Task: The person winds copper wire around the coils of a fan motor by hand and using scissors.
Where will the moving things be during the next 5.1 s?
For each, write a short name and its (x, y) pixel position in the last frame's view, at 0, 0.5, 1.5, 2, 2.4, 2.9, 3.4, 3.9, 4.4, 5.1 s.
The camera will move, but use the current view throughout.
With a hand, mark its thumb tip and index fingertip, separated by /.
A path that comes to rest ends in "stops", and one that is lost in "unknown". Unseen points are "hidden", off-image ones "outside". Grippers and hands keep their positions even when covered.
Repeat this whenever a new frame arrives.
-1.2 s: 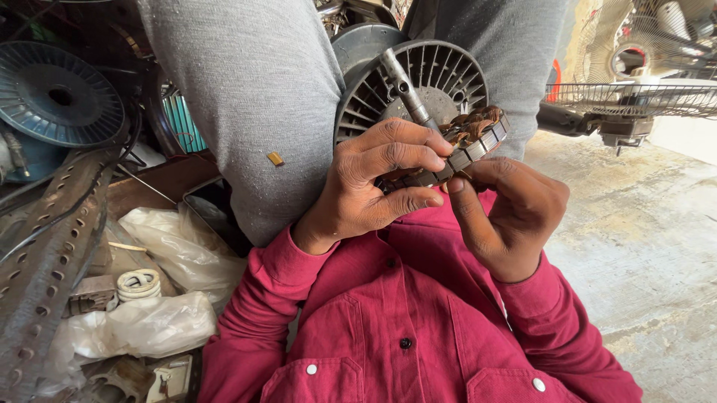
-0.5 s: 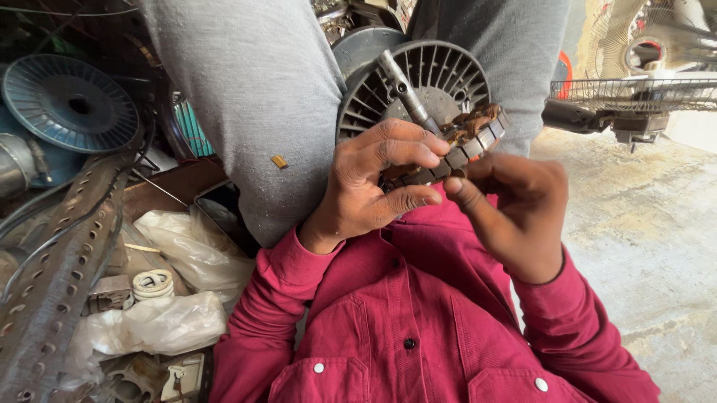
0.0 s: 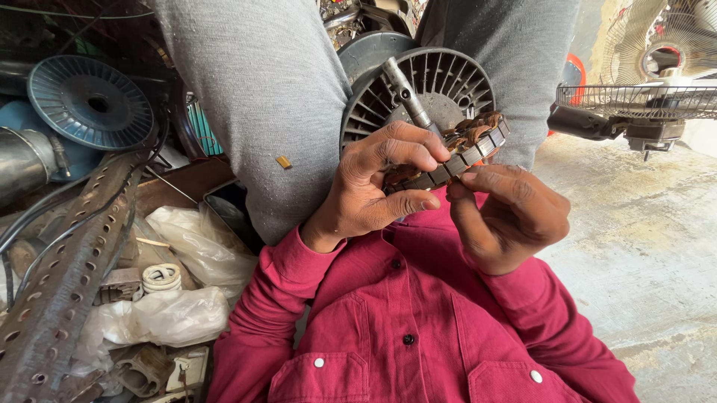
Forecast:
fan motor stator with copper coils and shaft: (445, 154) (446, 155) (447, 152) (446, 153) (443, 150) (446, 143) (453, 142) (448, 142) (441, 164) (444, 179)
left hand: (436, 208)/(432, 168) (436, 207)/(426, 177) (437, 209)/(426, 184) (437, 212)/(427, 185) (435, 208)/(424, 182) (435, 203)/(423, 175) (445, 201)/(432, 176) (445, 193)/(427, 163) (454, 191)/(434, 172) (436, 219)/(449, 220)
right hand: (458, 182)/(469, 173) (458, 179)/(473, 178) (466, 182)/(480, 180) (463, 178)/(472, 176) (459, 178)/(465, 178) (459, 175)/(465, 176) (462, 176)/(471, 173) (460, 179)/(469, 176) (499, 134)/(498, 137) (483, 217)/(488, 213)

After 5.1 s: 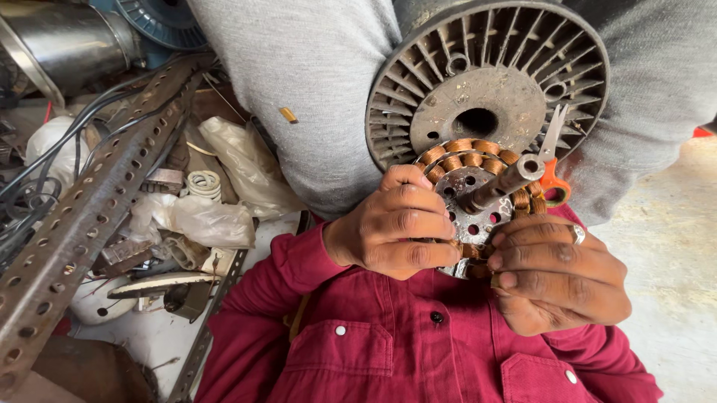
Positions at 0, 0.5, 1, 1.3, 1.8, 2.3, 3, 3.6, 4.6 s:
fan motor stator with copper coils and shaft: (473, 207) (475, 203) (510, 198) (537, 214) (483, 211) (445, 216) (429, 184) (428, 185) (423, 186)
small yellowish insulation paper piece: hidden hidden hidden hidden (531, 221) (481, 263) hidden hidden hidden
left hand: (450, 246)/(456, 259) (457, 260)/(451, 272) (488, 252)/(502, 255) (505, 253)/(539, 263) (450, 279)/(462, 240) (435, 270)/(431, 218) (418, 271)/(430, 204) (430, 291)/(444, 206) (439, 294)/(450, 210)
right hand: (495, 277)/(506, 272) (523, 278)/(544, 275) (580, 243)/(602, 227) (572, 230)/(588, 214) (535, 235)/(551, 209) (482, 271)/(501, 260) (431, 240)/(437, 230) (443, 241)/(454, 238) (426, 252)/(437, 243)

